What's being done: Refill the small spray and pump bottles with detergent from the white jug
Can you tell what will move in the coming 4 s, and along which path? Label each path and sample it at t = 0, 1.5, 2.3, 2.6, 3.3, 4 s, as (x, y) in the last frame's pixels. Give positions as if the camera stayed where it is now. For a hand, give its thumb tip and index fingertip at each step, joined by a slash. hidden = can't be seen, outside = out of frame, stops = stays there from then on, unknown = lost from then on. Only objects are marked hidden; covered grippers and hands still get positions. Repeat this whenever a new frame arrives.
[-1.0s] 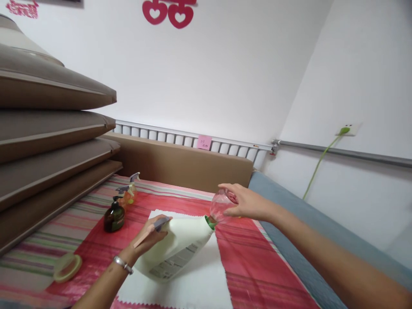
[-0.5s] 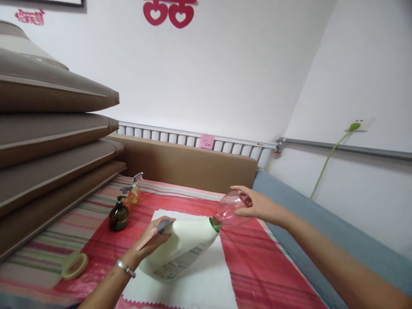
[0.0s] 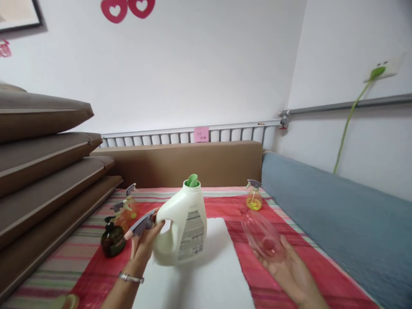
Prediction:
clear pink bottle: (262, 235) (216, 276) (214, 283) (210, 276) (209, 271) (208, 276)
grey spray head with pink trigger: hidden (126, 238) (176, 244) (168, 241) stops
right hand: (278, 233)/(270, 233) (231, 265)/(222, 256) (223, 262)/(207, 272) (221, 288)/(209, 267) (225, 286)/(211, 264) (218, 287)/(212, 262)

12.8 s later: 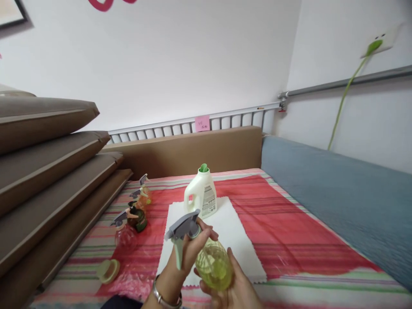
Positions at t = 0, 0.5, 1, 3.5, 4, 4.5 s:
white detergent jug: (202, 193) (202, 193) (202, 193) (202, 193) (201, 206) (201, 222)
clear yellow bottle: (214, 265) (210, 269) (210, 268) hidden hidden (282, 224)
grey spray head with green trigger: (183, 227) (177, 235) (174, 239) (182, 195) (178, 205) (173, 215)
left hand: (208, 227)/(210, 236) (202, 234)/(204, 242) (200, 236)/(204, 247) (190, 194)/(190, 193) unknown

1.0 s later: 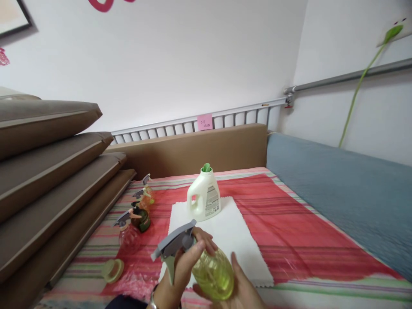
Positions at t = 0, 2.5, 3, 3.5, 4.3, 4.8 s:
white detergent jug: (205, 195) (205, 195) (204, 208) (203, 224) (204, 231) (204, 230)
clear yellow bottle: (213, 273) hidden hidden (289, 226) (263, 191) (261, 185)
grey spray head with green trigger: (175, 243) (184, 196) (180, 206) (175, 216) (182, 222) (182, 221)
left hand: (202, 240)/(207, 251) (192, 195)/(192, 194) unknown

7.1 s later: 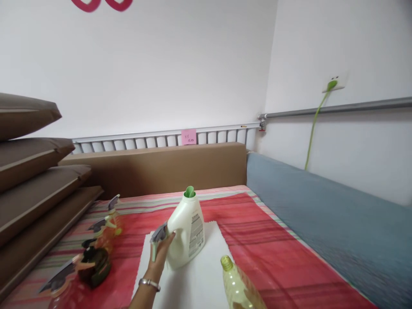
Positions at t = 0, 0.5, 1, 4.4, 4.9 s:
grey spray head with green trigger: (159, 234) (109, 254) (110, 287) (113, 249) (114, 248)
left hand: (174, 230)/(170, 225) (142, 233)/(143, 223) (157, 260)/(157, 243) (130, 253)/(126, 245) (115, 285)/(106, 272)

